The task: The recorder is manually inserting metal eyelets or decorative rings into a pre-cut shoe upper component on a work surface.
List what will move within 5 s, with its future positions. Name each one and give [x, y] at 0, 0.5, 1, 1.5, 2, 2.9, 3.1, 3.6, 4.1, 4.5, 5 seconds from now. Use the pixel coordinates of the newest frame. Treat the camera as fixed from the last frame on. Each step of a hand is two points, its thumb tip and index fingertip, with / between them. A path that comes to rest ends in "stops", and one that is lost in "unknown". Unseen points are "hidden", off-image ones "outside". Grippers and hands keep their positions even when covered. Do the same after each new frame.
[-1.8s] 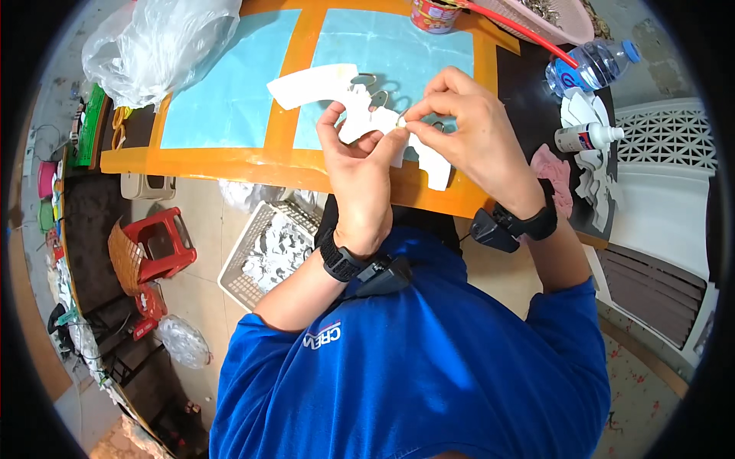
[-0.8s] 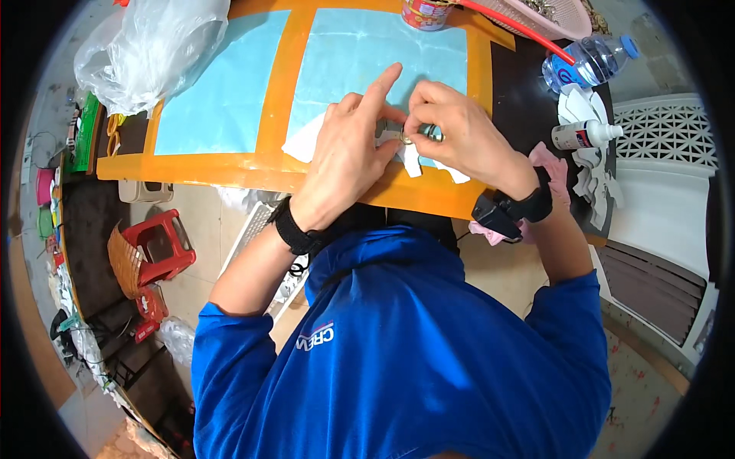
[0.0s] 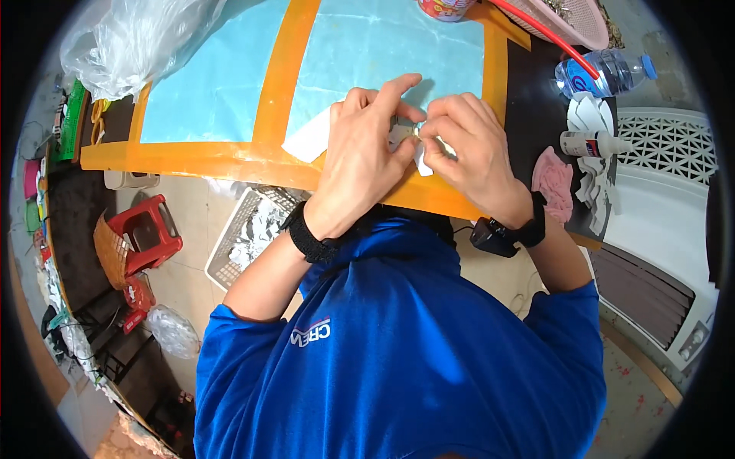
white shoe upper piece with metal rings: [393, 135] [393, 136] [392, 135] [390, 139] [391, 141] [393, 140] [391, 138] [381, 135] [380, 135] [377, 128] [377, 130]
left hand: [404, 142]/[421, 78] [408, 140]/[420, 84] [412, 139]/[421, 94] [406, 143]/[419, 110] [406, 145]/[420, 116] [399, 152]/[433, 111] [393, 165]/[438, 127] [388, 186]/[431, 153] [397, 191]/[427, 160] [400, 193]/[423, 165] [404, 192]/[420, 165]
right hand: [429, 142]/[435, 136] [431, 140]/[431, 130] [429, 155]/[439, 154] [423, 164]/[427, 164] [424, 178]/[423, 171] [431, 180]/[428, 171] [435, 183]/[428, 168] [450, 170]/[447, 162] [434, 139]/[435, 135] [434, 142]/[436, 136] [427, 144]/[424, 137]

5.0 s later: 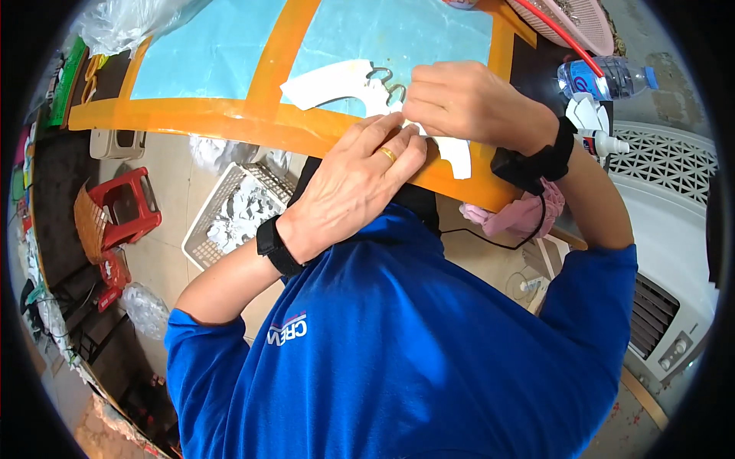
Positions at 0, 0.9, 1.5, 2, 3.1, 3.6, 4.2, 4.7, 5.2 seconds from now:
white shoe upper piece with metal rings: [377, 100] [377, 108] stops
left hand: [397, 166]/[418, 139] [403, 174]/[430, 148] [404, 174]/[429, 149] [407, 176]/[431, 148] [410, 174]/[428, 148] [408, 174]/[428, 150] [409, 172]/[431, 147] [396, 168]/[427, 144] [386, 163]/[420, 149]
right hand: [426, 120]/[424, 111] [425, 77]/[401, 37] [417, 98]/[399, 81] [407, 99]/[389, 76] [405, 102]/[394, 62] [406, 105]/[400, 67] [407, 104]/[401, 67] [425, 77]/[413, 71] [430, 112]/[431, 106]

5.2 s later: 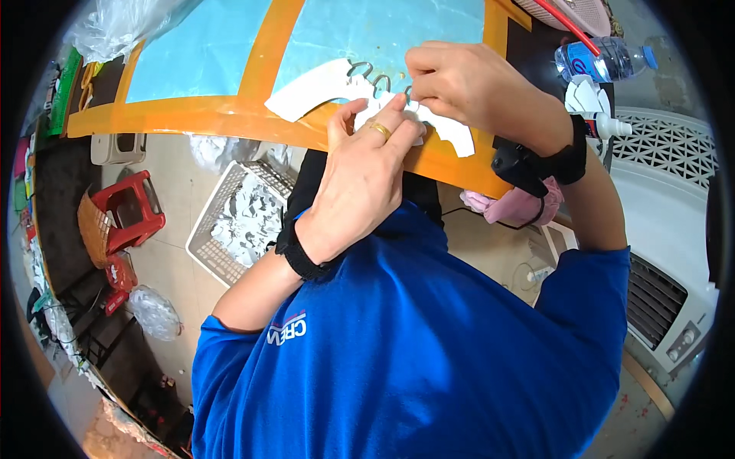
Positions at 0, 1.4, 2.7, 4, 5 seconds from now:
left hand: [382, 152]/[415, 136] [380, 148]/[406, 69] [397, 113]/[404, 80] [400, 129]/[417, 102] [381, 149]/[442, 101]
right hand: [425, 98]/[426, 92] [433, 132]/[430, 123] [424, 112]/[418, 104] [431, 144]/[435, 137] [438, 140]/[437, 131]

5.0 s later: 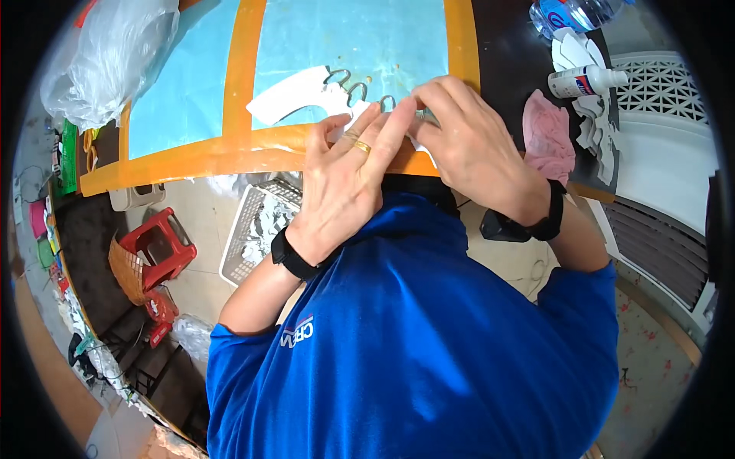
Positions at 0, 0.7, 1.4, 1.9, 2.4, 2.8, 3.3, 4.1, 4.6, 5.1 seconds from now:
left hand: [368, 155]/[408, 95] [344, 133]/[354, 56] [364, 121]/[369, 96] [377, 121]/[378, 105] [373, 118]/[375, 108] [359, 136]/[374, 119] [362, 156]/[375, 130] [351, 163]/[376, 138] [362, 177]/[374, 142] [372, 183]/[375, 152]
right hand: [422, 134]/[419, 124] [409, 122]/[392, 102] [399, 119]/[397, 111] [398, 111]/[405, 105] [399, 117]/[406, 108] [402, 136]/[402, 123] [401, 145]/[389, 120] [422, 157]/[410, 132] [415, 163]/[415, 148] [422, 159]/[409, 133]

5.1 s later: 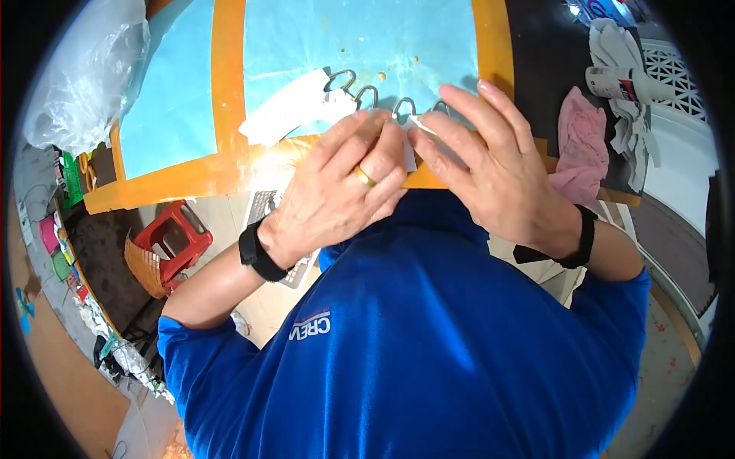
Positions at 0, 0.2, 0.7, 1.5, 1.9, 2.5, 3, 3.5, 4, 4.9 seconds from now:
white shoe upper piece with metal rings: [347, 112] [354, 110] [362, 117] [360, 109] [365, 110] [358, 113] [349, 118] [362, 130] [345, 92] [344, 82]
left hand: [390, 188]/[392, 155] [394, 183]/[396, 139] [394, 179]/[399, 133] [401, 181]/[398, 131] [390, 127]/[406, 103] [349, 161]/[337, 143] [371, 180]/[388, 167] [398, 143]/[404, 148] [404, 109]/[393, 94] [390, 105]/[370, 80]
right hand: [445, 166]/[431, 137] [466, 160]/[438, 130] [446, 165]/[415, 130] [470, 211]/[455, 185] [459, 141]/[458, 94] [450, 144]/[433, 88] [434, 149]/[421, 94] [452, 164]/[438, 92] [438, 133]/[431, 64] [426, 128]/[422, 69]

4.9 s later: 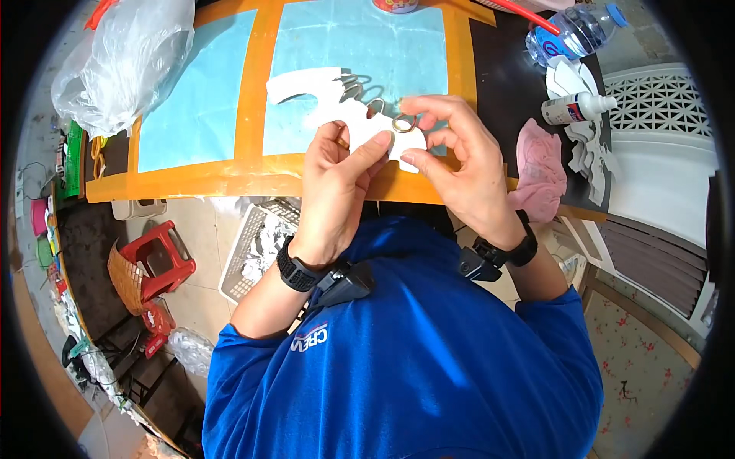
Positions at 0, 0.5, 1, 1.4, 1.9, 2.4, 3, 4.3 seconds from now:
white shoe upper piece with metal rings: [347, 112] [343, 117] [342, 118] [341, 123] [339, 127] [339, 121] [335, 123] [391, 150]
left hand: [380, 132]/[366, 114] [379, 139]/[370, 124] [382, 142]/[374, 123] [381, 146]/[374, 114] [389, 151]/[362, 107] [401, 154]/[360, 115] [395, 155]/[354, 107] [375, 156]/[341, 101]
right hand: [406, 153]/[404, 105] [414, 155]/[402, 133] [420, 160]/[399, 142] [425, 161]/[402, 146] [421, 164]/[401, 148] [413, 151]/[413, 140] [405, 148]/[409, 140] [407, 144]/[412, 118]

